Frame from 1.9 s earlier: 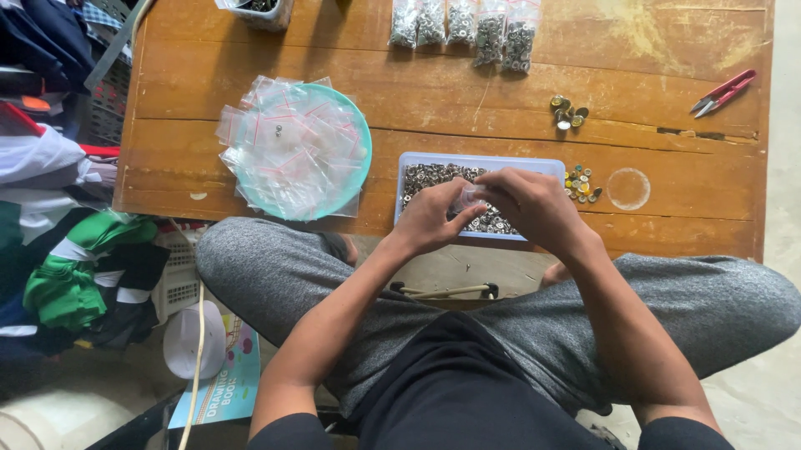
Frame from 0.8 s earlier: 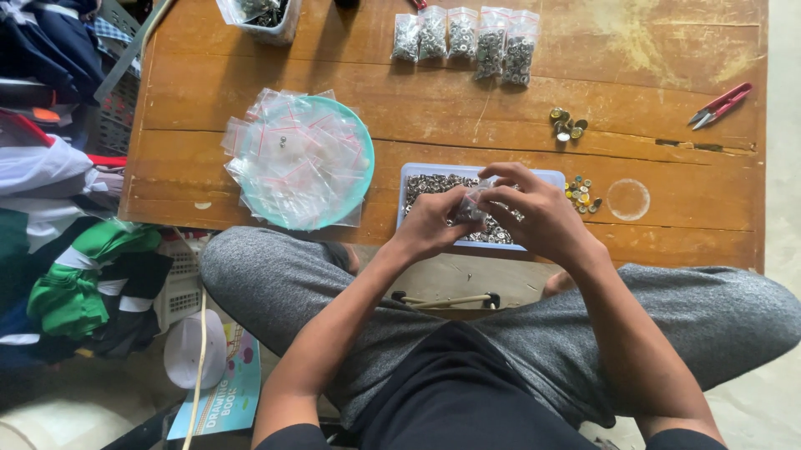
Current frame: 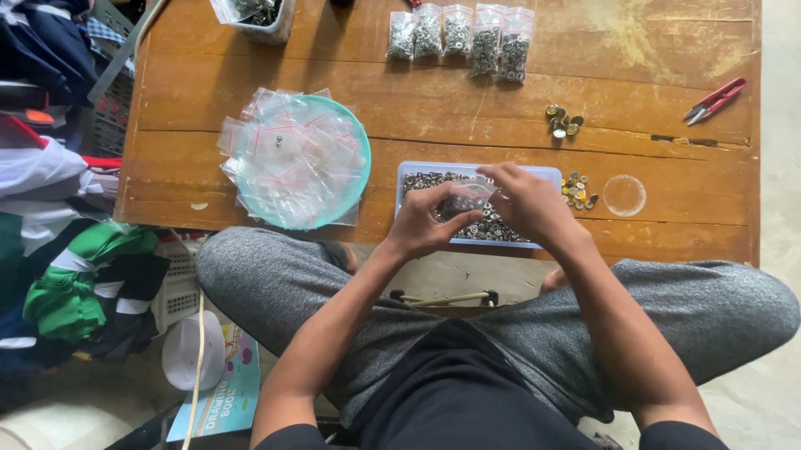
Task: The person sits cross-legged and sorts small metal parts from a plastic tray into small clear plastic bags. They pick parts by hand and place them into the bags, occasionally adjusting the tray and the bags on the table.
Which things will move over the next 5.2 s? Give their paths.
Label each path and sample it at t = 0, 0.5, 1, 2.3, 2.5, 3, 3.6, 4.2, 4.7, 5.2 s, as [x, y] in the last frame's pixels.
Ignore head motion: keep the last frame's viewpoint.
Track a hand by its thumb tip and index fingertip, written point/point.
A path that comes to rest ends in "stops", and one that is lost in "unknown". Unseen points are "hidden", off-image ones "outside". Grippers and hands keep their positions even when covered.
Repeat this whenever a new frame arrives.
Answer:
small clear zip bag of metal parts: [463, 200] [456, 203] [455, 203] [465, 209] [465, 210] [450, 200] [454, 194] [441, 192] stops
left hand: [484, 216]/[472, 203] [482, 220]/[465, 198] [479, 213]/[469, 206] [485, 223]/[472, 208] [484, 224]/[472, 206] [469, 199]/[468, 200] [473, 210]/[463, 172] [467, 204]/[450, 170] [469, 203]/[458, 176] [471, 203]/[460, 176]
right hand: [498, 195]/[483, 172] [484, 213]/[484, 209] [491, 203]/[487, 199] [491, 194]/[480, 189] [487, 197]/[474, 191] [504, 207]/[493, 199] [482, 228]/[476, 194] [496, 198]/[485, 188] [493, 226]/[492, 208] [499, 199]/[494, 188]

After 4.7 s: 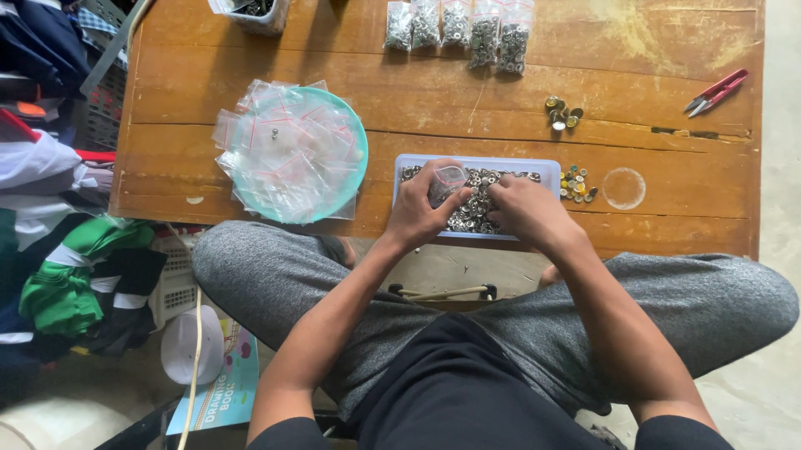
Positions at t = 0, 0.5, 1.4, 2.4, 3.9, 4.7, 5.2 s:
small clear zip bag of metal parts: [447, 184] [447, 184] [450, 186] [465, 202] [460, 198] stops
left hand: [472, 194]/[461, 166] [473, 194]/[462, 166] [472, 194]/[461, 167] [481, 210]/[475, 187] [478, 204]/[473, 189] [479, 203]/[474, 189] [477, 203]/[469, 194]
right hand: [495, 218]/[494, 199] [502, 190]/[497, 178] [491, 185]/[478, 168] [487, 196]/[476, 180] [505, 209]/[504, 209] [523, 199]/[515, 194] [590, 179]/[582, 179]

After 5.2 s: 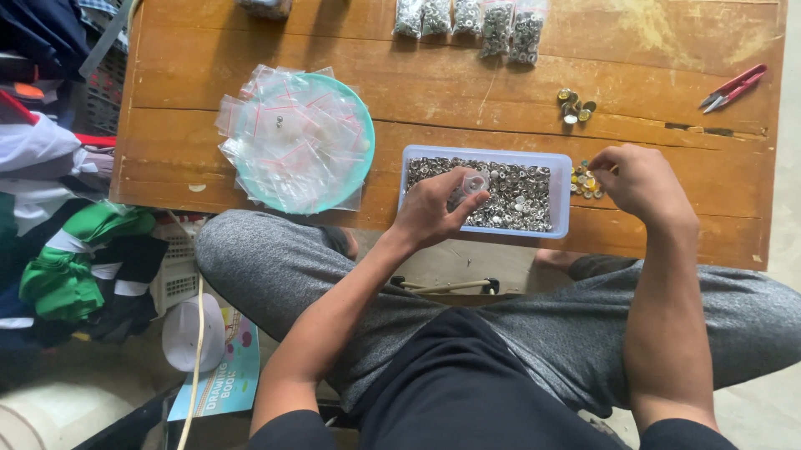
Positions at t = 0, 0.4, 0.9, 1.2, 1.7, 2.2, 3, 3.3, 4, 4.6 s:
right hand: [600, 173]/[591, 173] [541, 185]/[540, 180] [529, 194]/[523, 186] [602, 157]/[600, 150] [600, 171]/[591, 168] [516, 175]/[518, 175] [512, 182]/[500, 174] [510, 175]/[496, 165] [494, 173]/[484, 168] [499, 176]/[492, 157]

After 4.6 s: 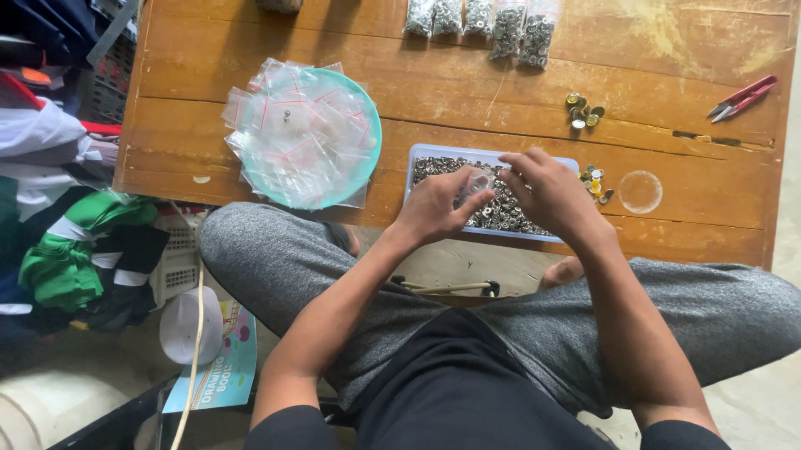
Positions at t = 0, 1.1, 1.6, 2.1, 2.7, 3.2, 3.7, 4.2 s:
small clear zip bag of metal parts: [473, 188] [467, 177] [470, 185] [479, 194] [462, 171] [459, 178] [470, 188] [478, 195]
left hand: [491, 195]/[485, 185] [484, 190]/[473, 185] [490, 196]/[478, 186] [491, 207]/[485, 192] [480, 181]/[481, 164] [482, 177]/[475, 179] [486, 191]/[479, 188] [489, 207]/[482, 196]
right hand: [507, 178]/[501, 158] [514, 193]/[506, 189] [504, 179]/[500, 176] [506, 172]/[492, 169] [477, 209]/[470, 196] [512, 186]/[494, 180] [511, 187]/[501, 171] [507, 195]/[493, 176]

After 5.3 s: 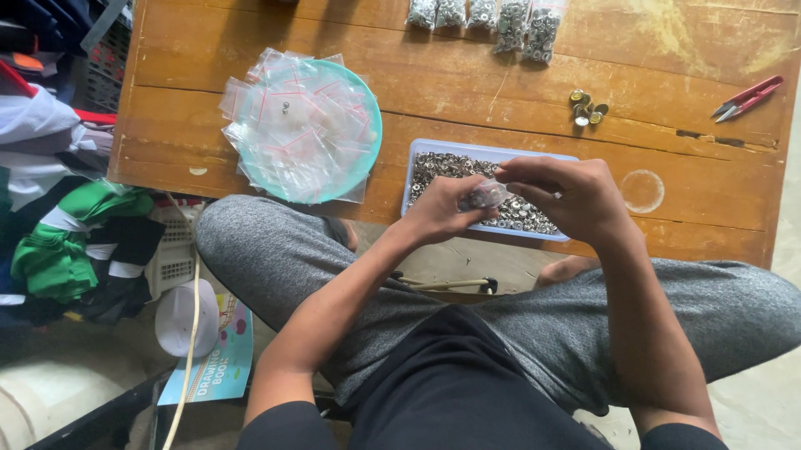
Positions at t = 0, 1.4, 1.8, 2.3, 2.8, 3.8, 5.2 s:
small clear zip bag of metal parts: [483, 196] [485, 184] [482, 183] [475, 181] [484, 189] [469, 166] [482, 194]
left hand: [496, 216]/[496, 195] [502, 200]/[487, 196] [497, 200]/[483, 192] [498, 190]/[486, 184] [501, 199]/[492, 191] [491, 182]/[480, 159] [500, 204]/[492, 185]
right hand: [511, 189]/[501, 170] [500, 202]/[504, 179] [508, 196]/[508, 201] [517, 179]/[502, 167] [512, 178]/[507, 161] [486, 210]/[480, 187] [503, 180]/[485, 166]

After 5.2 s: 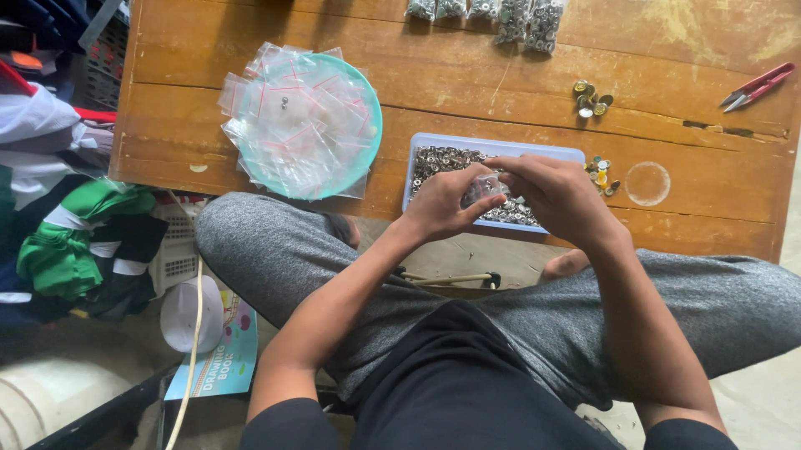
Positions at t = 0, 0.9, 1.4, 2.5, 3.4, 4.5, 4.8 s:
small clear zip bag of metal parts: [484, 190] [473, 172] [475, 162] [473, 168] [481, 188] [468, 172] [467, 174]
left hand: [502, 200]/[494, 181] [491, 181]/[493, 162] [493, 189]/[485, 156] [494, 179]/[487, 170] [500, 195]/[490, 182] [493, 179]/[483, 175] [493, 176]/[486, 171]
right hand: [505, 176]/[486, 162] [539, 180]/[534, 172] [512, 195]/[508, 186] [526, 185]/[520, 179] [498, 177]/[487, 171] [493, 203]/[483, 179] [499, 201]/[488, 192]

